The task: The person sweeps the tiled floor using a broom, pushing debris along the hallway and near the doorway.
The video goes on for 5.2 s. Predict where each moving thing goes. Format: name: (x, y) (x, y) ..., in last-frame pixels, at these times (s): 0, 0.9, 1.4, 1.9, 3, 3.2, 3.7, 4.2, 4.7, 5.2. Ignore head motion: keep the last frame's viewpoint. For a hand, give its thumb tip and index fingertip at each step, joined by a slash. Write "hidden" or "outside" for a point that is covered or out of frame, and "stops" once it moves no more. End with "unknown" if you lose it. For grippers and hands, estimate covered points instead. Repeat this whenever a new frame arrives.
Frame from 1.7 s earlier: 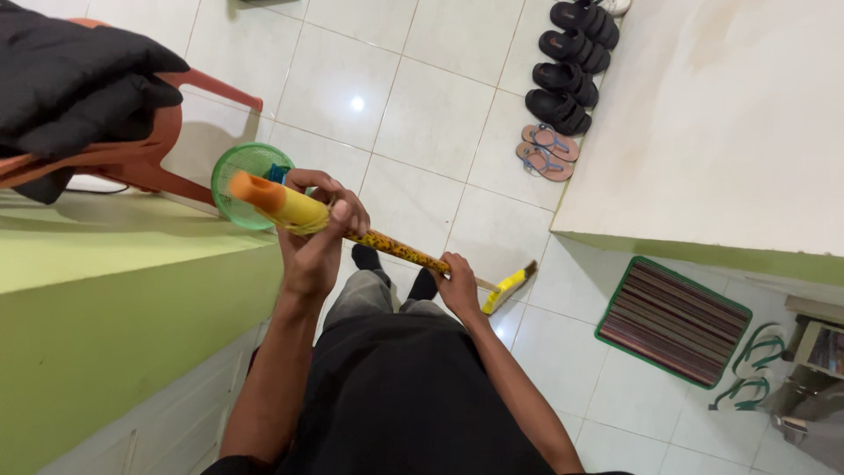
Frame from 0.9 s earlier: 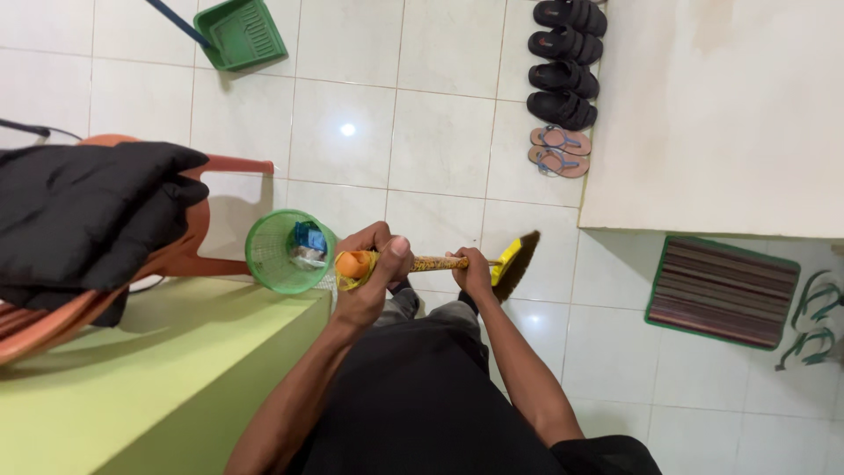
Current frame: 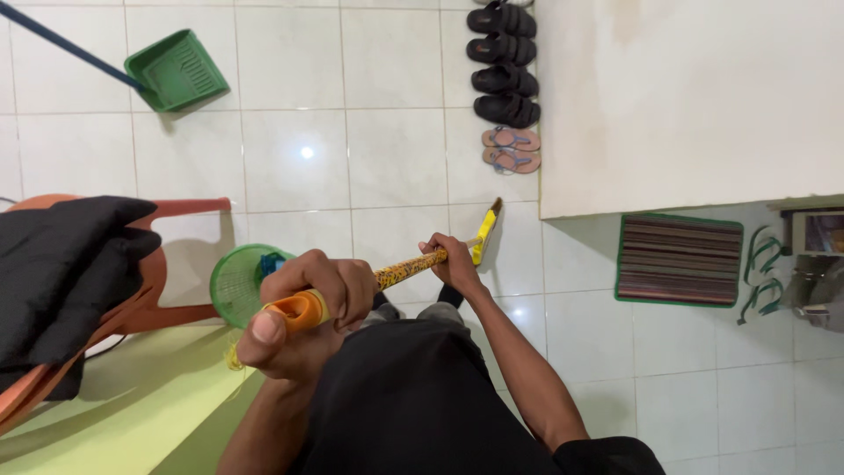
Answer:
yellow broom with patterned handle: (415, 265) (507, 248) (510, 254) (452, 259) (392, 276) (403, 275) (463, 270) (500, 257) (484, 270) (451, 243)
left hand: (271, 316)/(325, 314) (460, 275)/(479, 283) (485, 290)/(497, 301) (408, 324)/(426, 326) (241, 263)/(293, 282) (263, 272)/(316, 293) (414, 301)/(437, 315) (564, 335)/(537, 330) (432, 428)/(470, 356) (425, 234)/(405, 261)
right hand: (419, 244)/(432, 255) (505, 238)/(511, 236) (491, 240)/(503, 241) (436, 245)/(447, 244) (416, 270)/(425, 272) (413, 268)/(423, 272) (438, 259)/(447, 263) (453, 240)/(459, 246) (456, 249)/(484, 260) (462, 244)/(463, 231)

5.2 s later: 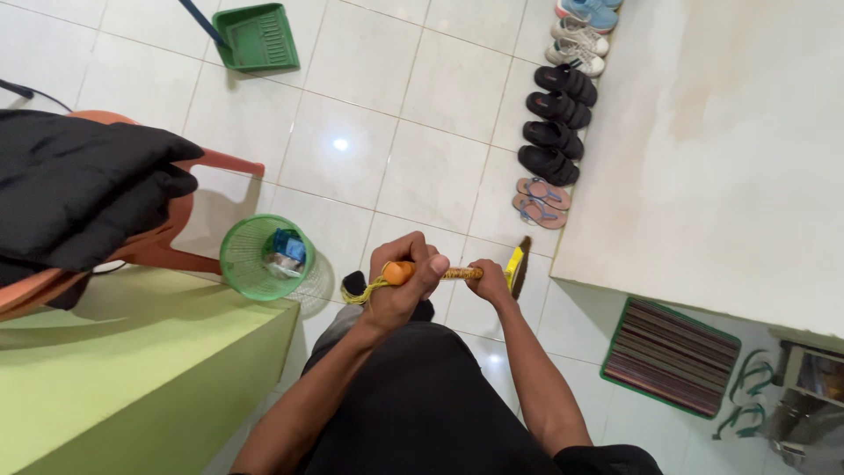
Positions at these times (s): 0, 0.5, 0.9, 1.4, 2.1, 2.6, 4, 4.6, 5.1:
yellow broom with patterned handle: (458, 273) (401, 254) (387, 253) (426, 259) (447, 262) (447, 259) (415, 227) (354, 252) (388, 266)
left hand: (445, 260)/(417, 278) (348, 239)/(330, 269) (321, 256)/(304, 278) (351, 249)/(344, 275) (429, 273)/(415, 299) (418, 289)/(420, 312) (400, 248)/(383, 280) (250, 297)/(246, 324) (270, 245)/(273, 272)
right hand: (465, 276)/(469, 265) (416, 260)/(415, 253) (404, 256)/(411, 252) (452, 265)/(454, 263) (446, 259)/(448, 257) (440, 248)/(453, 249) (412, 207)/(421, 207) (374, 224)/(394, 232) (421, 271)/(432, 270)

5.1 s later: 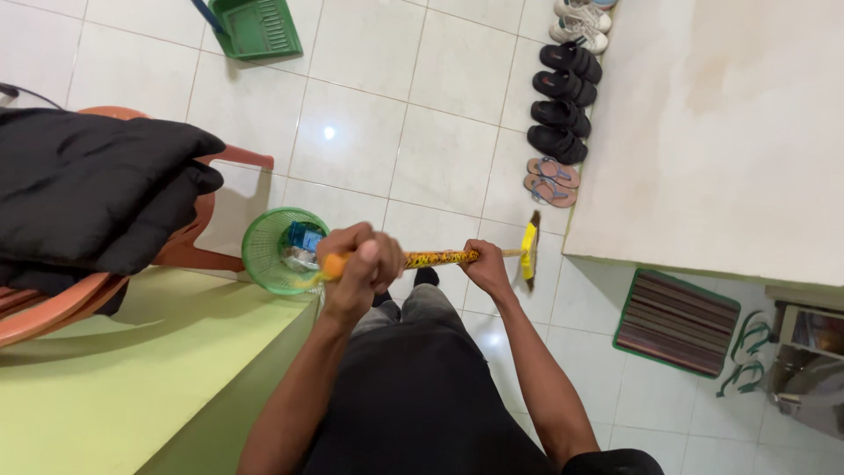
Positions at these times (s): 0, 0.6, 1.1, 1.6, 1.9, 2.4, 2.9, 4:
yellow broom with patterned handle: (442, 257) (491, 258) (517, 246) (531, 246) (530, 253) (509, 253) (462, 221) (392, 217)
left hand: (366, 244)/(360, 271) (507, 223)/(473, 259) (564, 237)/(526, 272) (598, 265)/(543, 291) (569, 252)/(527, 280) (529, 222)/(497, 256) (478, 193)/(438, 228) (353, 152)/(318, 188)
right hand: (457, 259)/(468, 258) (469, 254)/(479, 261) (472, 234)/(488, 247) (487, 220)/(511, 244) (493, 231)/(512, 258) (485, 244)/(499, 261) (441, 213)/(460, 231) (400, 223)/(413, 242)

